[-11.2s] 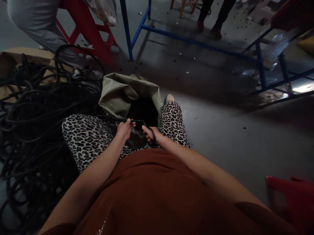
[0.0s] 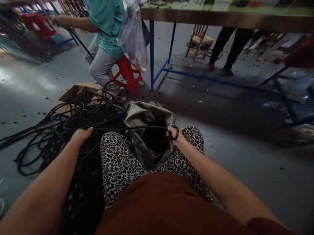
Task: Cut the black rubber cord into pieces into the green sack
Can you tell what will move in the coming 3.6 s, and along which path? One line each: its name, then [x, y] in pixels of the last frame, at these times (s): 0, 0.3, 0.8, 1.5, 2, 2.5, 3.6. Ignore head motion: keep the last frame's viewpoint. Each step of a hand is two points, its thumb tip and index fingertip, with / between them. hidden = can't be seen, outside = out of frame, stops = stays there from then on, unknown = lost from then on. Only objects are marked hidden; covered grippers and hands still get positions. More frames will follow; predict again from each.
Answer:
black-handled scissors: [173, 133] [172, 136] [169, 147] [168, 159] [164, 155] [163, 154] [162, 152]
black rubber cord: [115, 129] [134, 130] [143, 139] [140, 141] [141, 141] [139, 141] [142, 142]
left hand: [94, 128]/[87, 132] [131, 128]/[130, 130] [156, 142]/[156, 145] [151, 140]/[149, 142] [152, 140]/[152, 141] [149, 140]/[148, 140] [153, 143]/[153, 142]
right hand: [168, 129]/[168, 128] [168, 132]/[168, 131] [164, 144]/[163, 142] [161, 152]/[161, 157] [158, 150]/[158, 154] [156, 151]/[158, 154] [157, 146]/[157, 151]

